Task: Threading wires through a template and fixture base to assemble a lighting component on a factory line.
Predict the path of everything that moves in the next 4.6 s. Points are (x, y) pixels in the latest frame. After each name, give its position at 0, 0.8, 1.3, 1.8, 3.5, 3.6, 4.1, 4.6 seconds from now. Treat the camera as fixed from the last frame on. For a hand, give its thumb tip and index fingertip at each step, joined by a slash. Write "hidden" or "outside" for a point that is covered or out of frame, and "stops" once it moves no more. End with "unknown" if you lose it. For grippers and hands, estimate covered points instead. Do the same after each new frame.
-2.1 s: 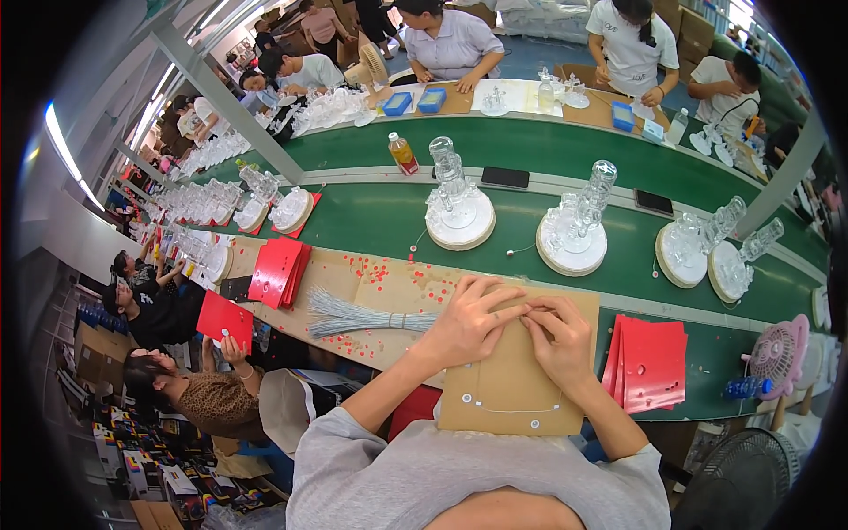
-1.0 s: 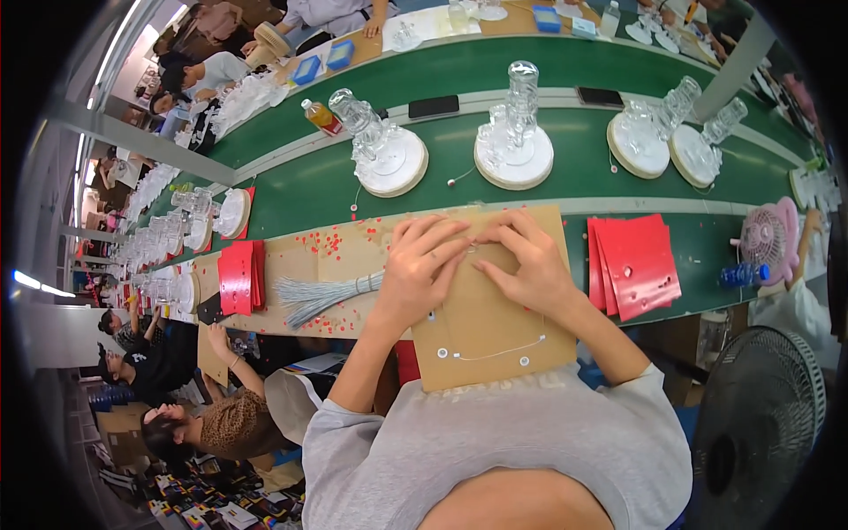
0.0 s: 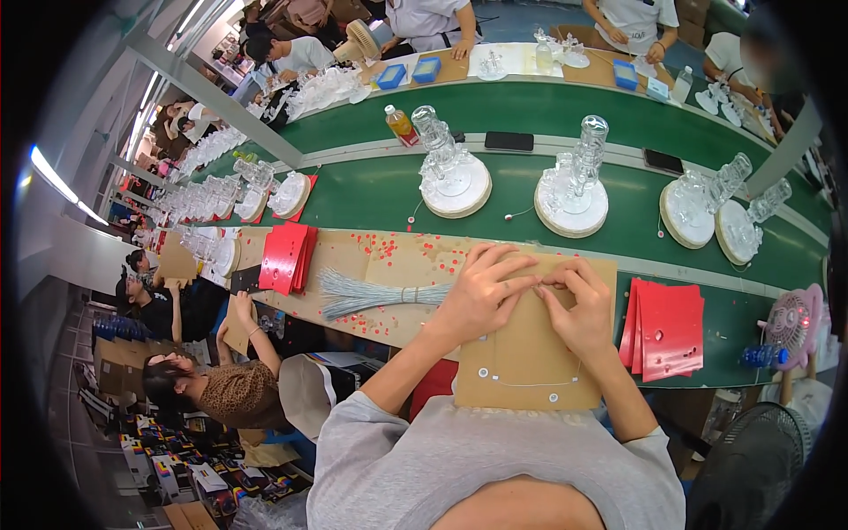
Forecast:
thin silver tie wire: (541, 282) (541, 283) (548, 283) (546, 281) (551, 288) (556, 290) stops
left hand: (521, 288)/(536, 279) (526, 287)/(538, 274) (527, 288)/(538, 276) (520, 289)/(536, 277) (521, 296)/(523, 288) stops
right hand: (542, 288)/(550, 279) (546, 284)/(552, 275) (548, 284)/(560, 278) (546, 287)/(560, 282) (556, 294)/(558, 284) (558, 294)/(560, 283) stops

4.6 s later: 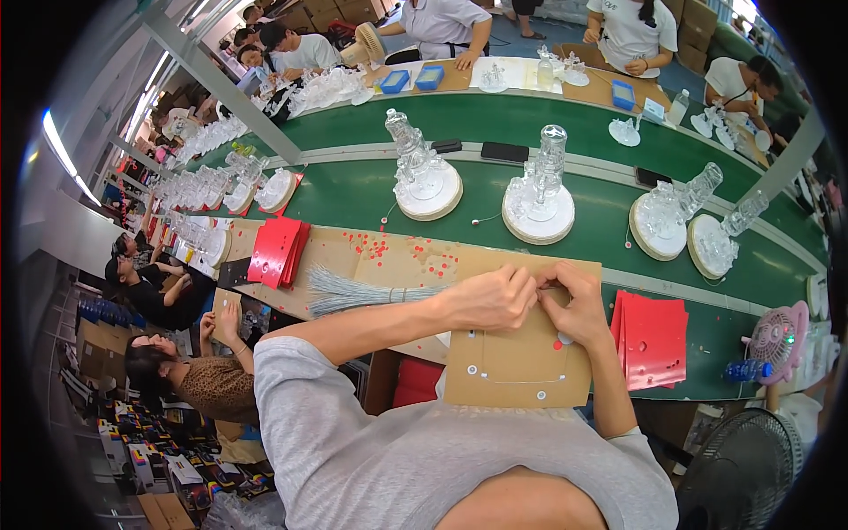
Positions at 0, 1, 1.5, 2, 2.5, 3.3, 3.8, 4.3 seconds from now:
brown cardboard template: (521, 341) (521, 338) (520, 338) (519, 337) (519, 339) (520, 344) (538, 352) (500, 347)
thin silver tie wire: (539, 290) (531, 288) (518, 284) (516, 282) (515, 285) (515, 289) (532, 291) (500, 258)
left hand: (510, 296)/(507, 288) (503, 300)/(509, 286) (506, 289)/(516, 277) (504, 287)/(512, 275) (503, 289)/(509, 278) (502, 292)/(513, 281) (513, 291)/(526, 282) (493, 282)/(502, 274)
right hand: (544, 293)/(541, 283) (536, 294)/(538, 283) (527, 293)/(530, 281) (532, 297)/(524, 279) (532, 298)/(521, 287) (536, 307)/(521, 294) (541, 297)/(543, 291) (505, 277)/(511, 273)

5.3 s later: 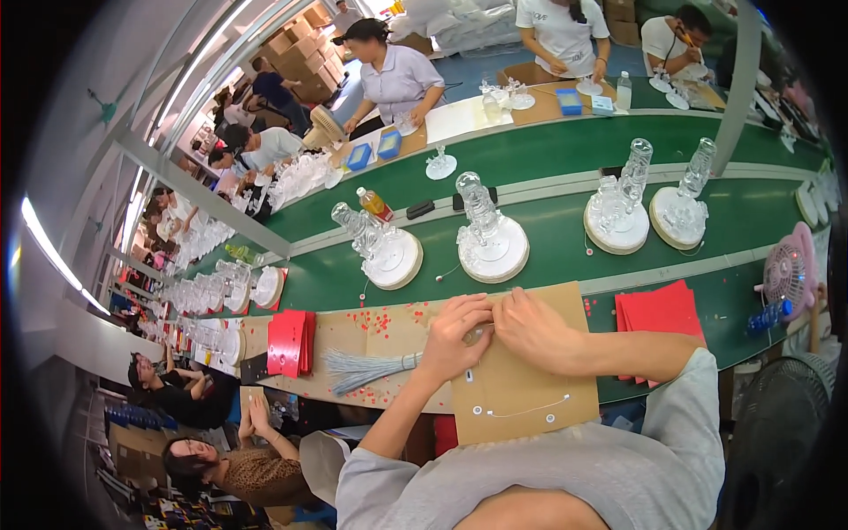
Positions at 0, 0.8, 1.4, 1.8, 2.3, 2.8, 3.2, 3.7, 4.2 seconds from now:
brown cardboard template: (522, 372) (523, 369) (524, 369) (527, 371) (524, 370) (523, 370) (522, 364) (531, 355) (542, 348)
thin silver tie wire: (490, 322) (500, 322) (505, 321) (510, 321) (508, 321) (508, 320) (519, 319) (519, 312) (532, 299)
right hand: (515, 326)/(514, 314) (518, 321)/(512, 313) (524, 319)/(522, 312) (528, 317)/(526, 312) (521, 318)/(523, 314) (520, 318)/(520, 310) (549, 292)/(546, 278) (568, 363)/(565, 357) (552, 357)/(556, 344)

